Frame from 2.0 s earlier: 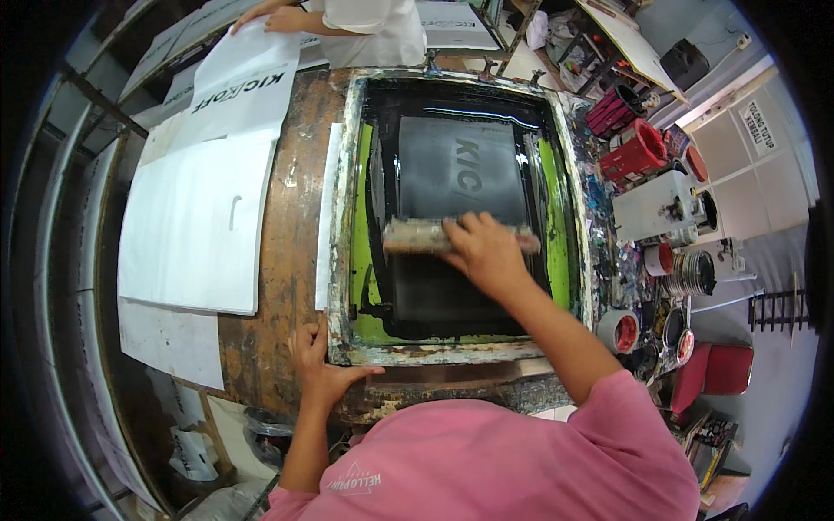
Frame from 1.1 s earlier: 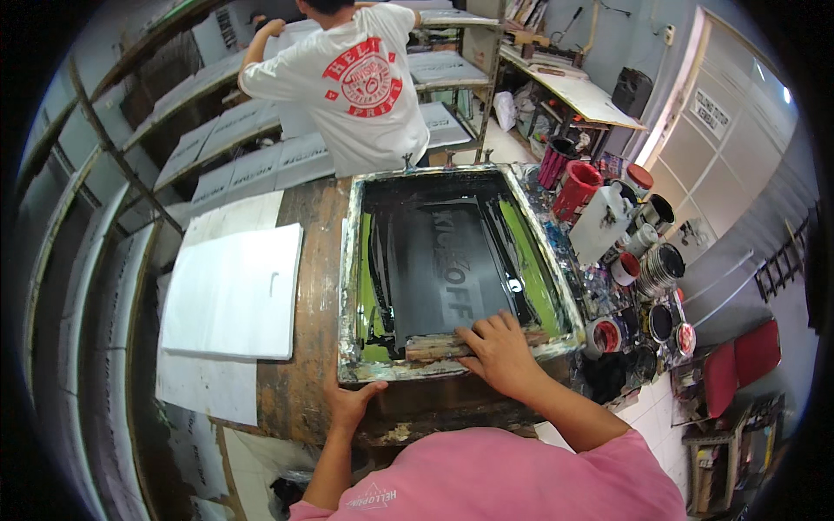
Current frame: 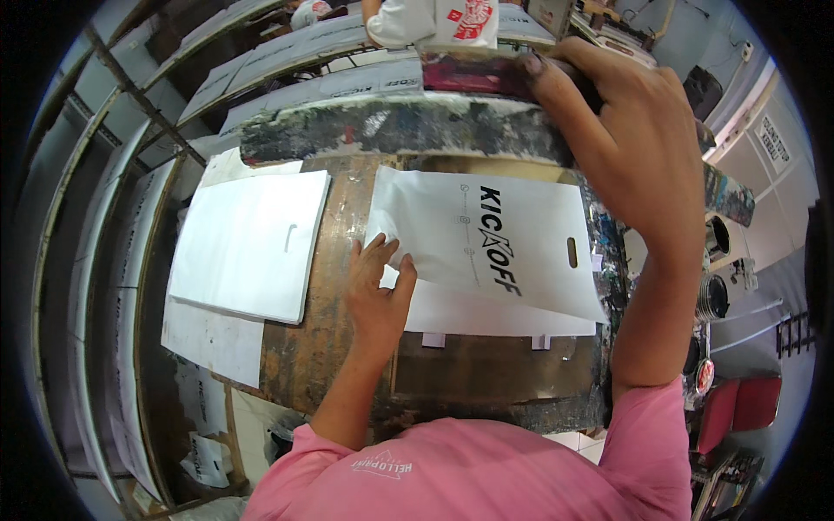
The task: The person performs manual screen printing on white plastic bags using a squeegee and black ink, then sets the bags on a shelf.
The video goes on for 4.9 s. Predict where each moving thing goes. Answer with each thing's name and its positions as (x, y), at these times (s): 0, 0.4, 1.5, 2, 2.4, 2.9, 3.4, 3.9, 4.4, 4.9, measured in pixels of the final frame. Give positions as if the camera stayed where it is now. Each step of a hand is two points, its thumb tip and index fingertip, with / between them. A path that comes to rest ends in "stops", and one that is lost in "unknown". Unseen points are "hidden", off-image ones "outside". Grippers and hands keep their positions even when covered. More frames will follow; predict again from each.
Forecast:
wooden squeegee: (547, 76) (542, 113) (490, 193) (482, 208) (489, 342) (496, 343) (507, 211) (510, 97) (517, 132) (524, 152)
ink-stained screen printing frame: (482, 124) (492, 159) (486, 250) (479, 256) (479, 256) (486, 251) (493, 215) (486, 139) (489, 167) (499, 173)
white plastic bag: (485, 237) (381, 271) (272, 258) (272, 258) (272, 258) (272, 258) hidden hidden hidden hidden
white plastic bag: (482, 317) (482, 317) (482, 317) (482, 317) (482, 317) (482, 317) (482, 317) (481, 253) (379, 287) (265, 268)
left hand: (403, 269)/(389, 249) (260, 277)/(248, 260) (405, 378)/(363, 325) (403, 386)/(365, 338) (402, 378)/(364, 329) (400, 364)/(358, 316) (423, 347)/(375, 305) (403, 284)/(382, 262) (244, 277)/(236, 264) (247, 236)/(199, 191)
right hand: (539, 82)/(562, 70) (536, 118)/(569, 107) (484, 202)/(475, 184) (465, 219)/(471, 202) (474, 354)/(475, 327) (473, 360)/(485, 336) (499, 226)/(532, 212) (511, 103)/(545, 110) (528, 143)/(544, 115) (517, 167)/(544, 132)

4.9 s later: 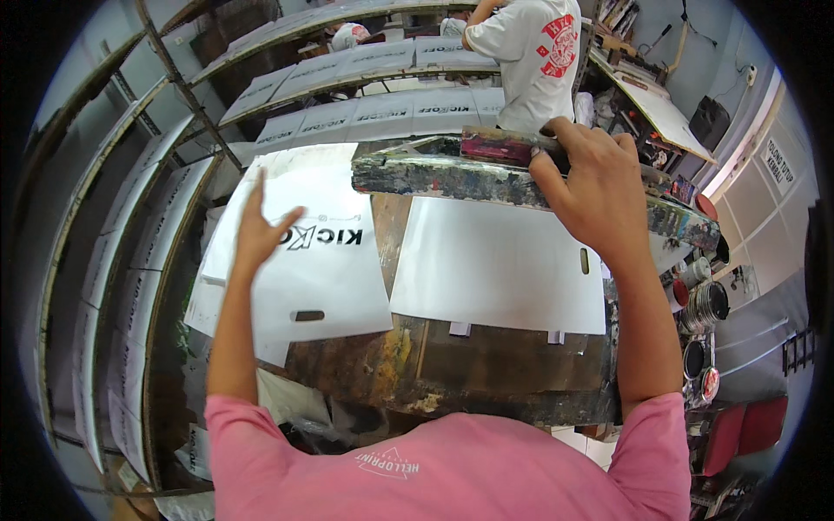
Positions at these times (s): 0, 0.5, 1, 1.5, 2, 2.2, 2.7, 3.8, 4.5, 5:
wooden squeegee: (547, 151) (515, 337) (507, 263) (509, 237) (547, 289) (570, 225) (570, 148) (564, 147) (530, 290) (509, 182)
ink-stained screen printing frame: (528, 180) (509, 251) (502, 258) (505, 261) (527, 236) (531, 223) (525, 190) (518, 187) (512, 251) (503, 256)
white plastic bag: (313, 250) (335, 237) (335, 237) (335, 237) (335, 237) (335, 237) hidden hidden hidden hidden
white plastic bag: (498, 264) (498, 264) (498, 264) (498, 264) (498, 264) (498, 264) (498, 264) (359, 253) (329, 212) (329, 212)
left hand: (303, 218)/(264, 171) (430, 359)/(402, 310) (426, 375)/(397, 325) (423, 371)/(390, 322) (422, 308)/(368, 264) (434, 302)/(388, 257) (457, 343)/(413, 302) (255, 250)/(247, 234) (428, 357)/(401, 315) (425, 371)/(398, 332)
right hand: (543, 160)/(561, 139) (500, 354)/(506, 329) (495, 275)/(496, 251) (493, 241)/(504, 235) (524, 297)/(540, 272) (540, 228)/(559, 216) (551, 146)/(571, 129) (550, 148)/(570, 140) (525, 298)/(520, 275) (496, 188)/(496, 174)

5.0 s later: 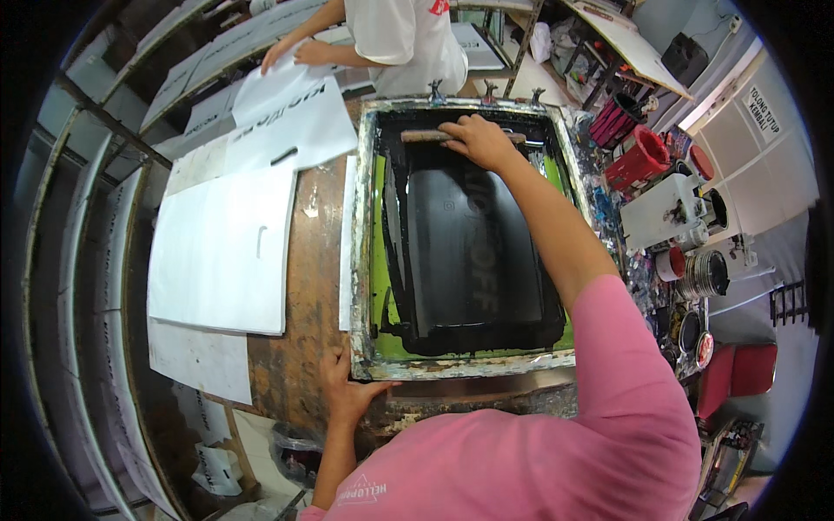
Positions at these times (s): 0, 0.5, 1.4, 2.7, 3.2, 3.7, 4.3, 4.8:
wooden squeegee: (463, 137) (479, 279) (532, 302) (551, 121) (562, 140) (497, 336) (475, 279) (460, 172)
ink-stained screen printing frame: (467, 237) (475, 242) (503, 238) (493, 155) (505, 156) (482, 244) (472, 238) (467, 235)
white plastic bag: (525, 330) (525, 330) (525, 330) (389, 285) (255, 271) (214, 119) stops
left hand: (396, 383)/(358, 345) (392, 380)/(356, 344) (367, 352)/(286, 297) (242, 291)/(236, 281) (204, 249)/(166, 239) (397, 372)/(360, 327) (399, 382)/(359, 350) (398, 379)/(352, 336)
right hand: (446, 146)/(445, 129) (459, 298)/(465, 270) (481, 316)/(512, 285) (535, 129)/(570, 120) (519, 151)/(556, 102) (475, 354)/(482, 317) (459, 299)/(455, 268) (436, 188)/(448, 175)

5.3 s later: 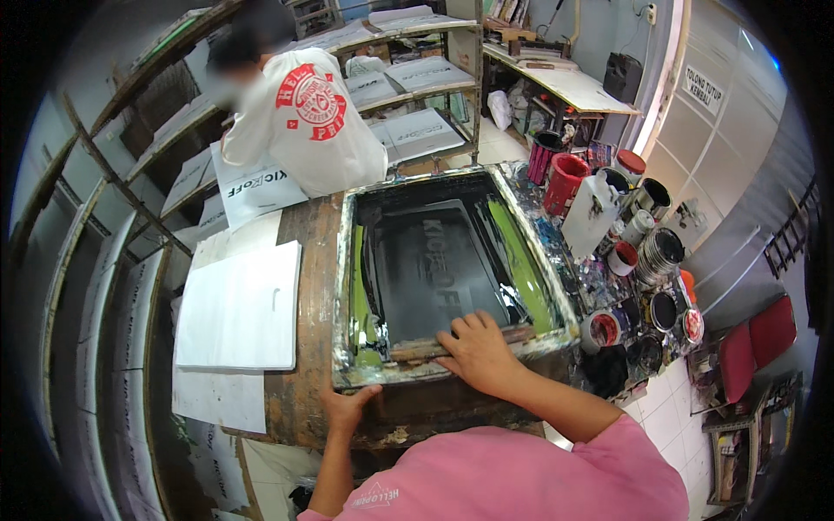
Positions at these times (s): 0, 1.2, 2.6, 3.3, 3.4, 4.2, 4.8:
wooden squeegee: (461, 343) (417, 166) (440, 246) (447, 297) (449, 307) (458, 331) (426, 199)
ink-stained screen printing frame: (446, 271) (430, 208) (435, 275) (437, 281) (437, 281) (442, 269) (449, 222)
white plastic bag: hidden (430, 278) (234, 221) (234, 221) (234, 221) hidden hidden
left hand: (377, 384)/(347, 361) (371, 309)/(354, 296) (395, 399)/(351, 363) (393, 404)/(354, 366) (392, 403)/(355, 368) (372, 370)/(336, 346) (411, 371)/(371, 345)
right hand: (440, 358)/(446, 337) (399, 175)/(424, 166) (437, 258)/(423, 244) (435, 314)/(429, 290) (437, 324)/(431, 300) (431, 349)/(440, 324) (383, 211)/(413, 196)

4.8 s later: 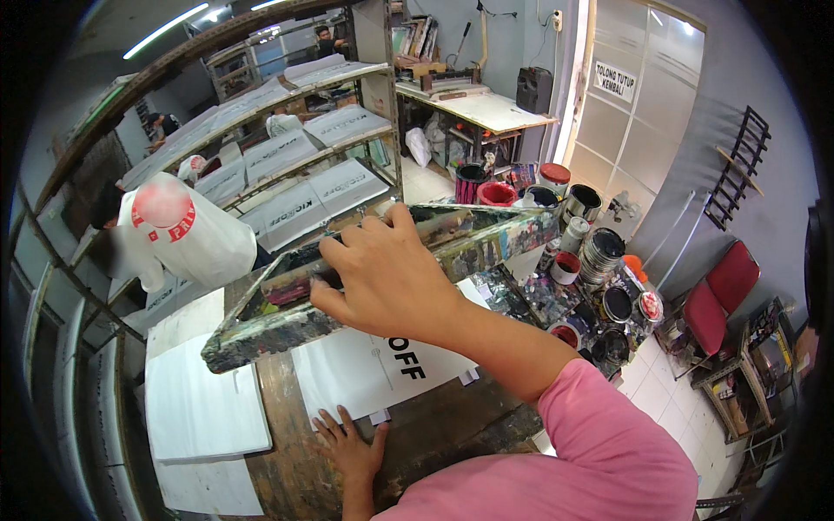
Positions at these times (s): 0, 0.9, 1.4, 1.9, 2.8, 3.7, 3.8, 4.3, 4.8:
wooden squeegee: (358, 267) (350, 247) (360, 263) (430, 407) (360, 282) (397, 316) (383, 295) (355, 251) (355, 237)
ink-stained screen printing frame: (384, 280) (365, 262) (368, 267) (390, 329) (381, 333) (375, 298) (373, 292) (369, 265) (373, 264)
white plastic bag: (384, 362) (324, 377) (218, 403) (219, 399) (219, 399) hidden hidden hidden hidden
white plastic bag: hidden (378, 402) (378, 402) (378, 402) (378, 402) (378, 402) (378, 402) (378, 402) (368, 343)
left hand: (384, 426)/(337, 410) (240, 432)/(226, 419) (220, 405)/(183, 384) (374, 453)/(328, 433) (377, 461)/(331, 442) (307, 407)/(270, 389) (338, 408)/(300, 389) (382, 421)/(339, 407) (286, 396)/(268, 384)
right hand: (319, 288)/(345, 266) (312, 263)/(336, 239) (326, 288)/(338, 237) (418, 425)/(416, 406) (347, 300)/(352, 286) (366, 343)/(377, 315) (352, 321)/(368, 296) (318, 257)/(348, 242) (315, 250)/(346, 232)

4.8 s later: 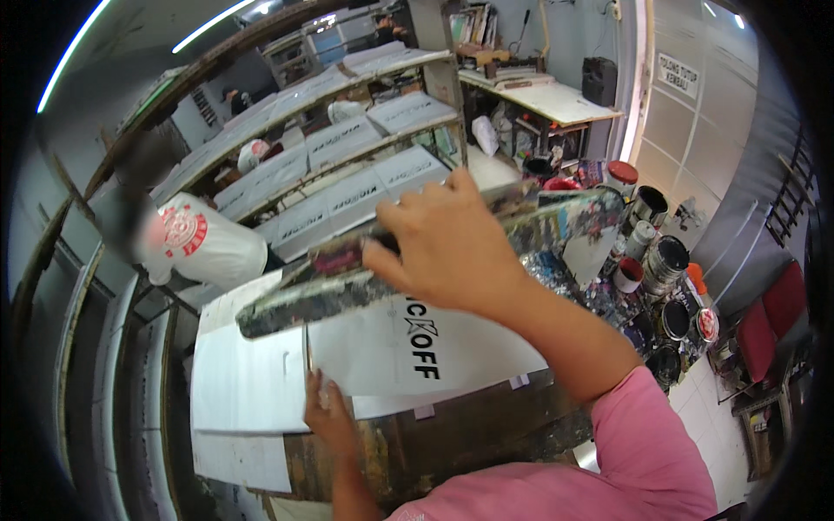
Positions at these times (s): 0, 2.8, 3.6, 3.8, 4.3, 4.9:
wooden squeegee: (410, 238) (411, 239) (449, 334) (427, 267) (437, 304) (469, 391)
ink-stained screen printing frame: (430, 263) (430, 245) (445, 328) stops
white plastic bag: (417, 345) (192, 385) hidden hidden hidden hidden
left hand: (332, 385)/(316, 372) outside (409, 452)/(369, 430) (413, 457)/(370, 427) (416, 460)/(368, 424) (405, 448)/(369, 421)
right hand: (367, 250)/(402, 232) (372, 252)/(405, 232) (454, 343)/(435, 329) (425, 276)/(412, 266) (432, 319)/(423, 300) (458, 411)/(463, 392)

